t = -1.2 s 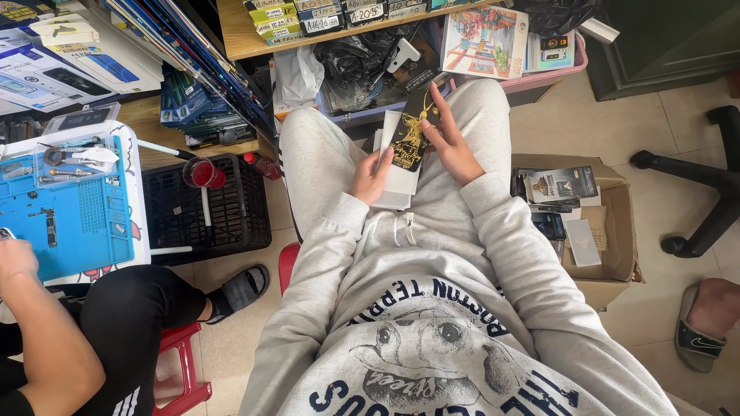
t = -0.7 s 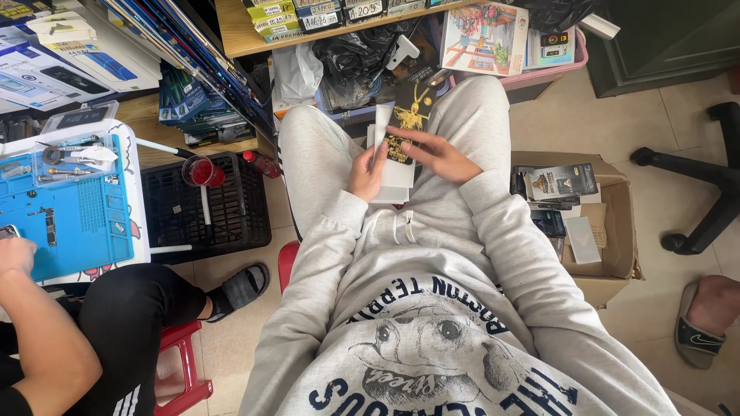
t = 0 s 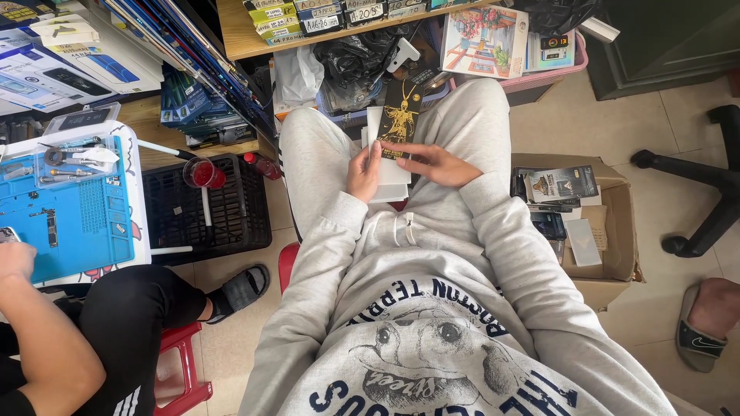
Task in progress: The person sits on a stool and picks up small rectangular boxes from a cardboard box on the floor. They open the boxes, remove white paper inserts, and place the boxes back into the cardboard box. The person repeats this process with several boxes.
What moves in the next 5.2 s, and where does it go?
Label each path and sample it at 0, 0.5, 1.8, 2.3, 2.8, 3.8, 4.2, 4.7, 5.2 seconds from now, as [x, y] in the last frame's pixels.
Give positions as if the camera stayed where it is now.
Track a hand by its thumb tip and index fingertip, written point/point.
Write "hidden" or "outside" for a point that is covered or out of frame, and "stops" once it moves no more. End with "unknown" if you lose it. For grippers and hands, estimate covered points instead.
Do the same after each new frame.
black and gold screen protector: [399, 120] [409, 127] [406, 123] [407, 122] [417, 132] [411, 126] [386, 116] [406, 121] [414, 127]
left hand: [376, 146]/[390, 147] [386, 147]/[394, 143] [385, 145]/[393, 143] [383, 145]/[392, 142] [394, 151]/[402, 148] [386, 148]/[394, 146] [368, 143]/[377, 142] [383, 144]/[393, 146] [387, 149]/[395, 148]
right hand: [389, 161]/[377, 147] [415, 126]/[415, 94] [414, 127]/[409, 100] [392, 161]/[381, 142] [421, 120]/[432, 82] [423, 122]/[430, 85] [391, 160]/[380, 139] [412, 126]/[403, 107] [399, 151]/[394, 117]

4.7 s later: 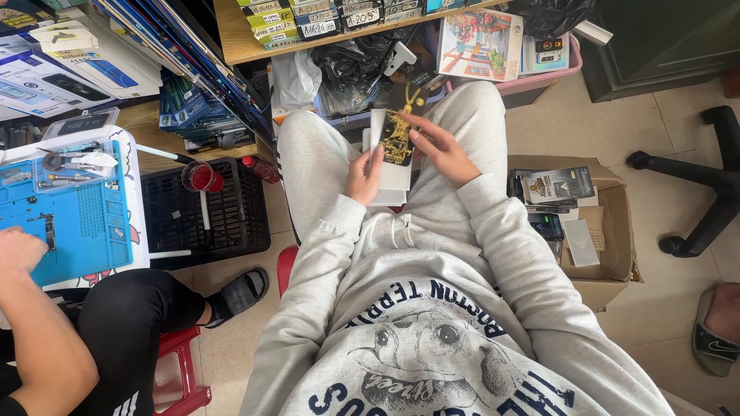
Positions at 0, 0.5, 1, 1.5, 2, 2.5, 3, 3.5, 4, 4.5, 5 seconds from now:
black and gold screen protector: [402, 125] [409, 131] [414, 134] [400, 124] [400, 126] [411, 131] [412, 133] [444, 102] [434, 108] [422, 124] [421, 121]
left hand: [380, 148]/[389, 149] [384, 152]/[392, 151] [389, 153]/[398, 153] [379, 150]/[386, 147] [380, 148]/[386, 146] [401, 157]/[397, 157] [379, 149]/[382, 149] [399, 155]/[399, 152] stops
right hand: [408, 129]/[399, 110] [396, 154]/[390, 120] [409, 130]/[403, 106] [386, 165]/[377, 136] [407, 130]/[404, 102] [403, 134]/[402, 125] [399, 131]/[406, 140] [444, 105]/[448, 98] [428, 112]/[432, 105] [415, 121]/[437, 80] [416, 128]/[431, 89]

